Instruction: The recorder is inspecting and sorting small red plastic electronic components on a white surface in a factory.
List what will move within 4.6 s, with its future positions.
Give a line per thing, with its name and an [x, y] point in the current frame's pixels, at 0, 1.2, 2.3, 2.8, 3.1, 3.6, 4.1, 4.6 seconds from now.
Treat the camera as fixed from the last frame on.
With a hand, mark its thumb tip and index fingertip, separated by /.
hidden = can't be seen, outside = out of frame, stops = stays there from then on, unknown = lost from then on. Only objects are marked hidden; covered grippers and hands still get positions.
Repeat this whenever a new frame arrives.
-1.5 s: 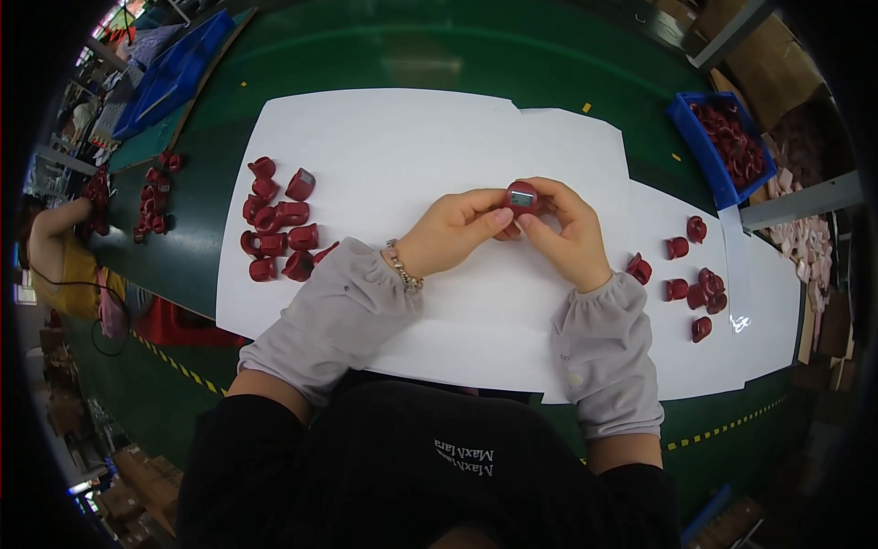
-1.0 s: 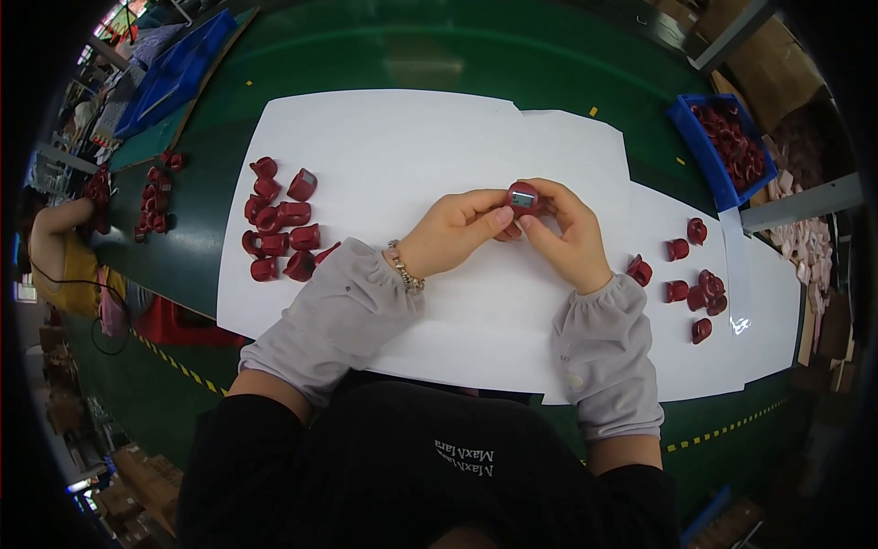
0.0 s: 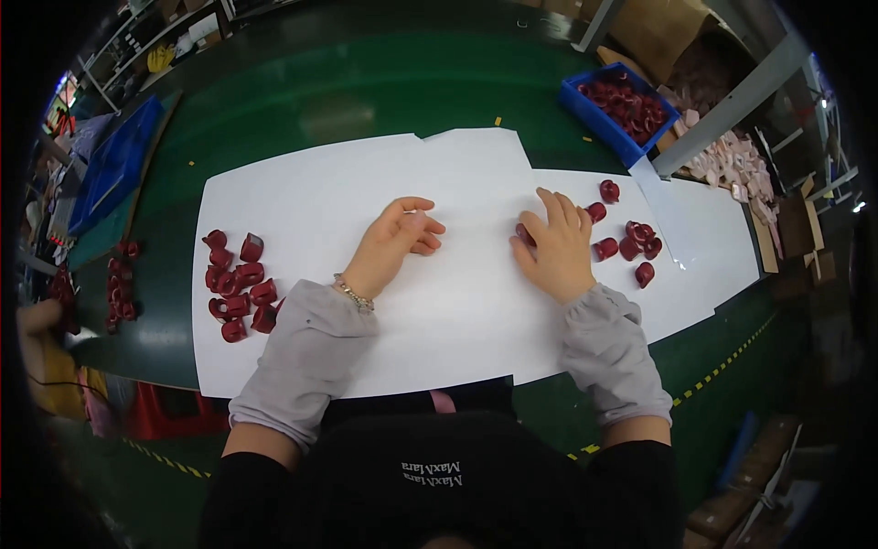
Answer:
bunch of red ring counters: [121, 302] [120, 283] [227, 292] [227, 292] hidden hidden hidden hidden
bunch of red ring counters: [119, 266] [119, 266] [146, 247] [214, 252] [253, 217] [267, 214] stops
left hand: [418, 211]/[429, 209] [134, 285]/[111, 282] [126, 229]/[123, 238] [203, 211]/[205, 208] [235, 178]/[241, 162] [179, 188]/[179, 179] [266, 195]/[268, 169] [204, 314]/[201, 285]
right hand: [525, 240]/[530, 224] [521, 236]/[522, 204] [519, 240]/[520, 207] [518, 240]/[518, 207] [515, 241]/[517, 208] [511, 242]/[513, 210] [505, 227]/[510, 198] [512, 214]/[516, 197]

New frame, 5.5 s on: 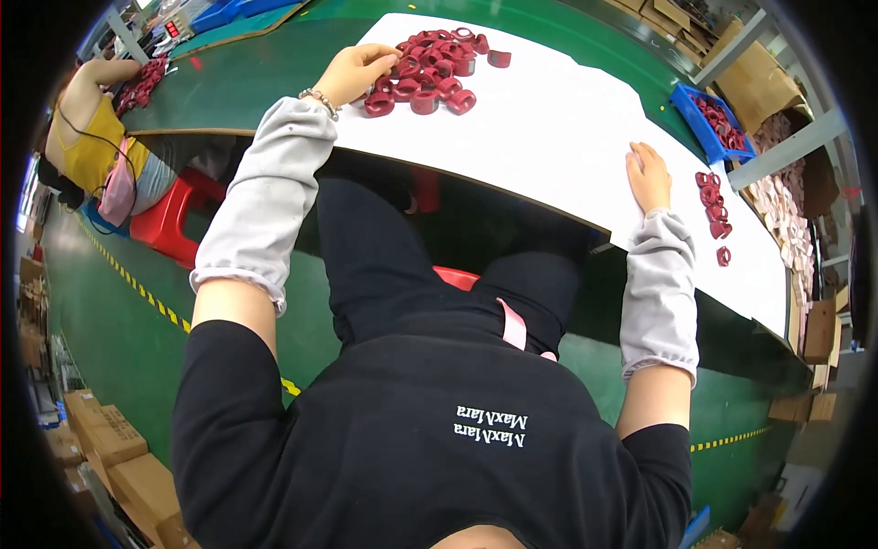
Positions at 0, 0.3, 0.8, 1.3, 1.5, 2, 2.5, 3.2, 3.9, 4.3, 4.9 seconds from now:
red ring-shaped counter with display: [499, 58] [499, 58] [499, 58] [533, 60] [565, 67] [559, 73] [560, 80] [560, 83] [561, 89] stops
left hand: [394, 61]/[398, 57] [424, 54]/[428, 50] [461, 100]/[465, 95] [557, 112]/[555, 100] [559, 83]/[550, 80] [552, 83]/[556, 84] [551, 92]/[559, 93] [552, 88]/[561, 93] [552, 89]/[560, 96] stops
right hand: [630, 158]/[633, 146] [631, 162]/[635, 151] [562, 110]/[560, 88] [531, 79]/[534, 73] [562, 83]/[561, 80] [563, 92]/[559, 74] [561, 98]/[556, 78] [561, 99]/[555, 79] [561, 102]/[557, 81] stops

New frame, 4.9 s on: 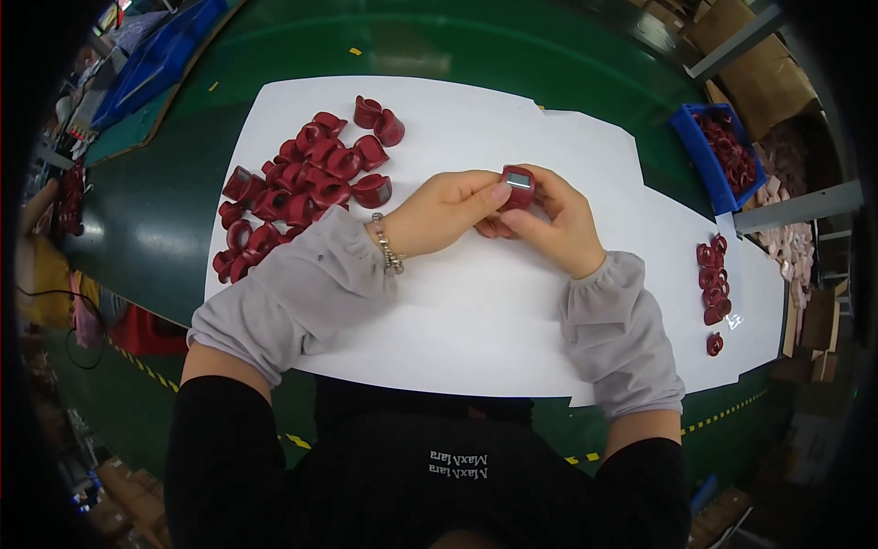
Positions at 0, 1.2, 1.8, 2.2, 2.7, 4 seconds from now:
red ring-shaped counter with display: [517, 187] [688, 249] stops
red ring-shaped counter with display: [372, 191] [526, 169] [523, 172] [526, 173] [532, 177] [544, 188]
left hand: [504, 187]/[519, 201] [510, 187]/[526, 180] [509, 189]/[524, 179] [513, 190]/[528, 181] [515, 192]/[531, 190] [513, 200]/[527, 194]
right hand: [510, 215]/[510, 174] [530, 192]/[525, 144] [532, 193]/[523, 150] [529, 202]/[523, 153] [533, 205]/[526, 166] [524, 212]/[535, 169]

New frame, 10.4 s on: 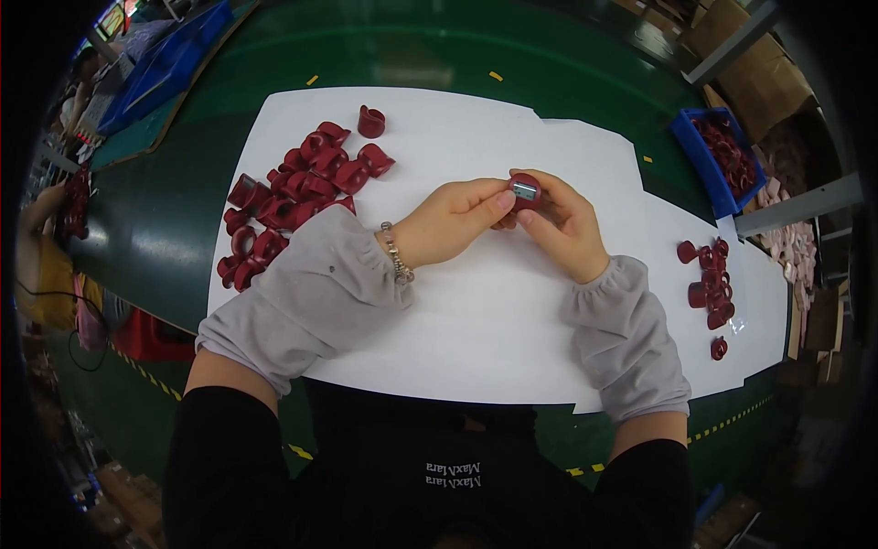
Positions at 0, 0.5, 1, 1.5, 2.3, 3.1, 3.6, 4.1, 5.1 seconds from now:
red ring-shaped counter with display: [524, 191] [524, 189] [524, 189] [523, 191] [522, 190] [522, 183] [529, 189] [678, 234] [678, 232]
red ring-shaped counter with display: [372, 121] [372, 121] [372, 121] [372, 121] [372, 121] [372, 121] [372, 121] [384, 119] [499, 174]

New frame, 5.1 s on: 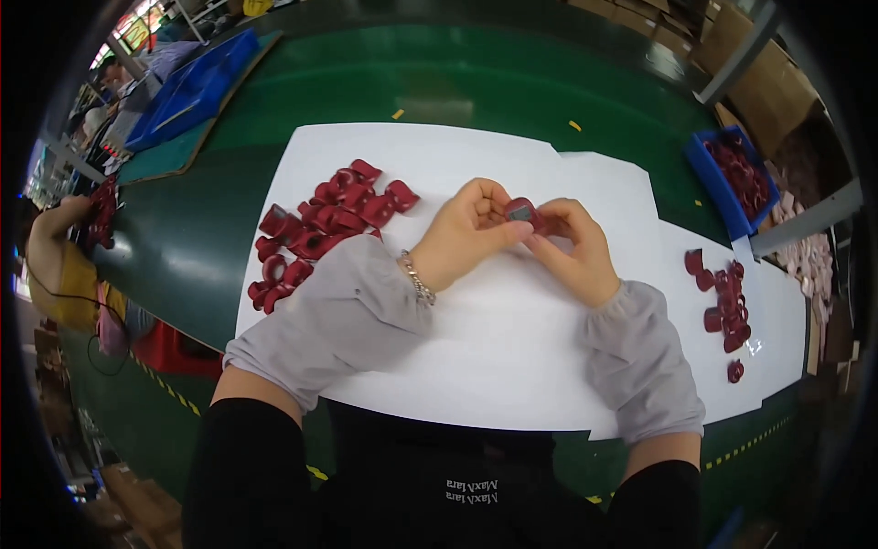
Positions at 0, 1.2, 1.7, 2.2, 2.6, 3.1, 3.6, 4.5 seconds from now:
red ring-shaped counter with display: [520, 214] [537, 221] [537, 222] [538, 224] [537, 225] [538, 224] [538, 226] hidden
red ring-shaped counter with display: [401, 196] [401, 196] [401, 196] [401, 196] [401, 196] [401, 196] [401, 196] [510, 210]
left hand: [520, 230]/[513, 198] [523, 238]/[534, 222] [522, 240]/[535, 228] [522, 242]/[536, 229] [522, 243]/[537, 229] [523, 241]/[537, 229] [523, 242]/[539, 233] [500, 197]/[510, 181]
right hand: [530, 242]/[537, 217] [541, 242]/[532, 202] [540, 246]/[534, 207] [540, 247]/[534, 210] [541, 248]/[534, 212] [537, 249]/[533, 210] [533, 251]/[533, 212] [647, 262]/[670, 228]

